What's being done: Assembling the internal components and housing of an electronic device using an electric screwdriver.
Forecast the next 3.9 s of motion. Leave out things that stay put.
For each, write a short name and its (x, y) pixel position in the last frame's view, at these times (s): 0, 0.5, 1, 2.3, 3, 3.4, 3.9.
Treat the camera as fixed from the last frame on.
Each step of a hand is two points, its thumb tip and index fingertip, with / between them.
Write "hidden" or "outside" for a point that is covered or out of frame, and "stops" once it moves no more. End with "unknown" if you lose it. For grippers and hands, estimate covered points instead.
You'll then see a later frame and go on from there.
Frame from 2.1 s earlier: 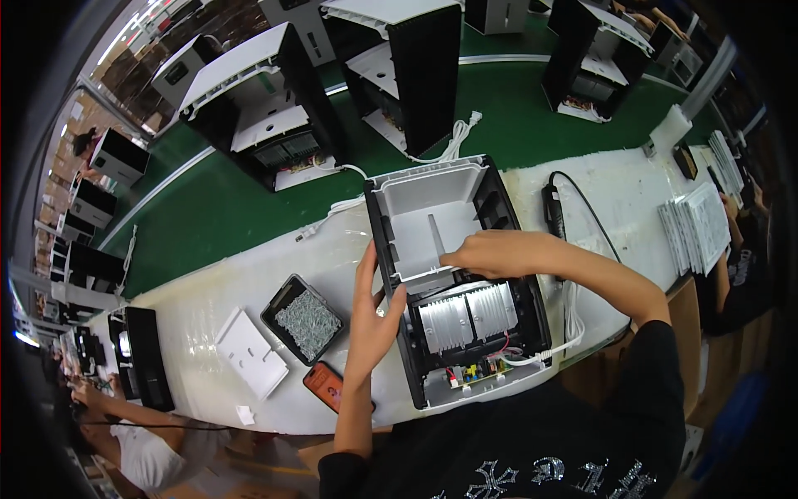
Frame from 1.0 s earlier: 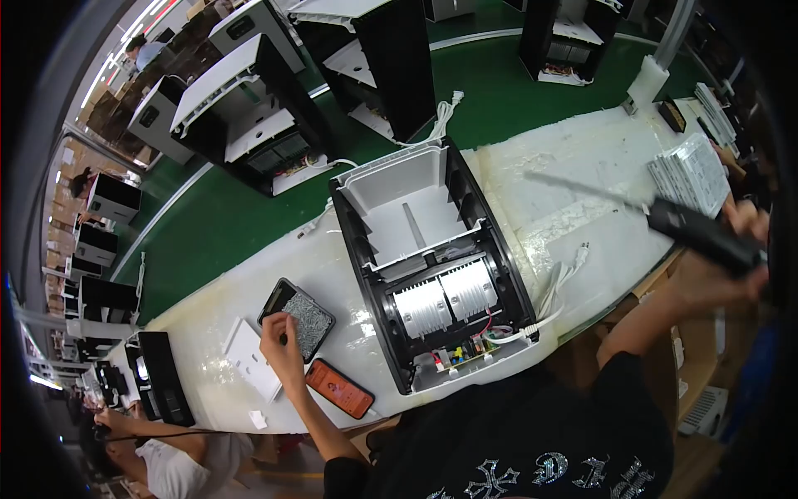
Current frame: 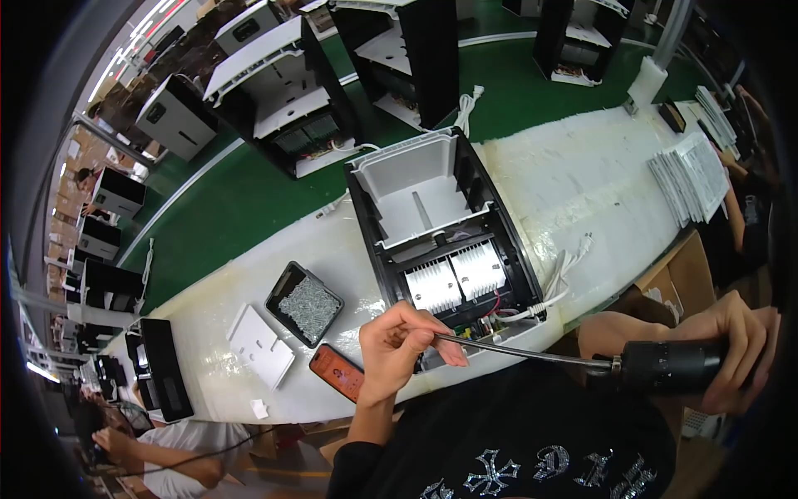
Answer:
black electric screwdriver: (671, 367) (684, 377) (622, 340) (612, 343) (672, 386) (672, 402) (526, 400)
left hand: (426, 331)/(433, 331) (290, 305)/(292, 296) (294, 327)/(292, 325) (358, 324)/(353, 330) (400, 325)/(423, 333) (388, 331)/(382, 279) (412, 345)/(424, 319)

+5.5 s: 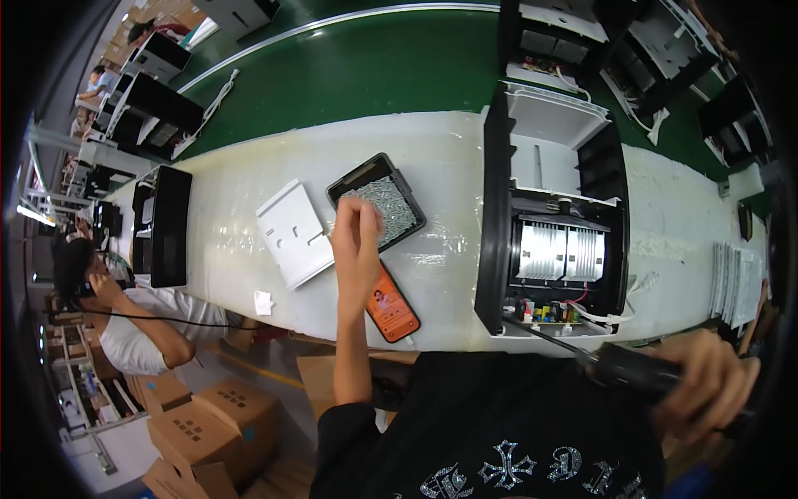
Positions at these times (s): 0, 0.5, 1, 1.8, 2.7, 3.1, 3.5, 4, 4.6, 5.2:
black electric screwdriver: (655, 378) hidden hidden (751, 175) (723, 192) (723, 192) (740, 272) (714, 309) (696, 316) (696, 310)
left hand: (398, 206)/(399, 205) (546, 327)/(546, 319) (556, 284)/(577, 230) (527, 248)/(538, 218) (521, 250)/(536, 222) (519, 255)/(489, 193) (484, 210)/(520, 154) (378, 208)/(374, 201) (484, 240)/(482, 234) (538, 256)/(533, 247)

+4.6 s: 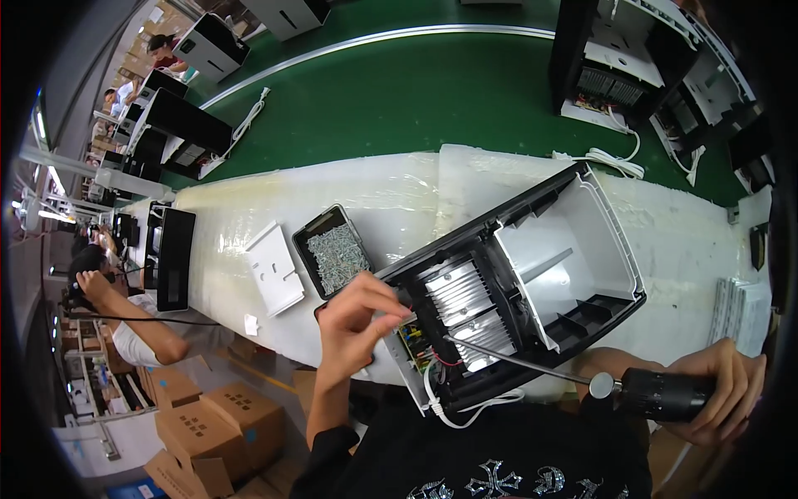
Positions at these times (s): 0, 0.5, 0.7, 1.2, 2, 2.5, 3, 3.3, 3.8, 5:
black and white device housing: (505, 287) (505, 287) (505, 287) (505, 287) (505, 287) (505, 287) (539, 237) (525, 246) (510, 277) (510, 277)
black electric screwdriver: (673, 395) (668, 396) (686, 349) (601, 130) (555, 151) (547, 151) (672, 118) hidden (671, 459) (621, 490)
left hand: (398, 314)/(397, 308) (451, 337)/(452, 323) (437, 282)/(439, 245) (434, 264)/(432, 233) (435, 271)/(434, 237) (384, 351)/(362, 317) (448, 212)/(450, 148) (470, 146)/(502, 123) (334, 201)/(334, 198) (365, 327)/(363, 325)

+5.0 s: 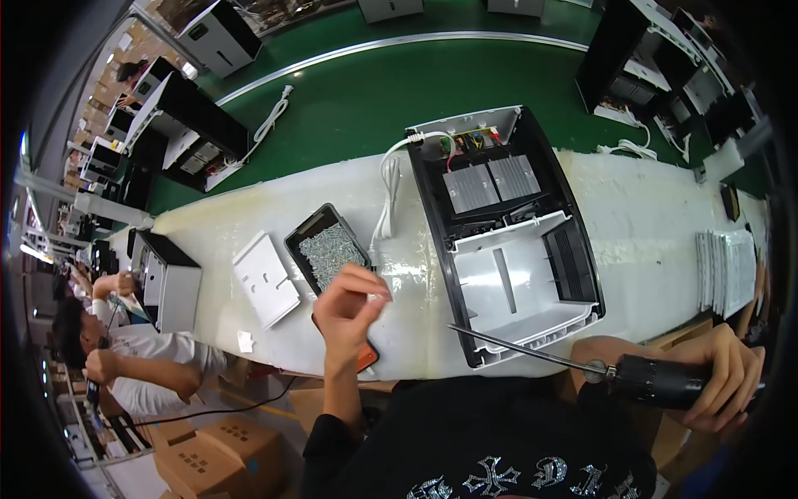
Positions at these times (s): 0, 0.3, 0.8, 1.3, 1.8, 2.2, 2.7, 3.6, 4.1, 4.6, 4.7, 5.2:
black electric screwdriver: (667, 382) (659, 402) (660, 409) (642, 420) (613, 436) (580, 406) (551, 425) (628, 411) (672, 406) (684, 413) (704, 406) (705, 369)
left hand: (380, 290)/(377, 289) (439, 341)/(435, 329) (456, 351)/(450, 334) (316, 275)/(315, 264) (316, 276)/(311, 275) (314, 272)/(306, 277) (463, 329)/(461, 320) (489, 316)/(485, 313) (486, 325)/(485, 323) (516, 363)/(526, 309) (528, 364)/(541, 289) (511, 359)/(511, 335)

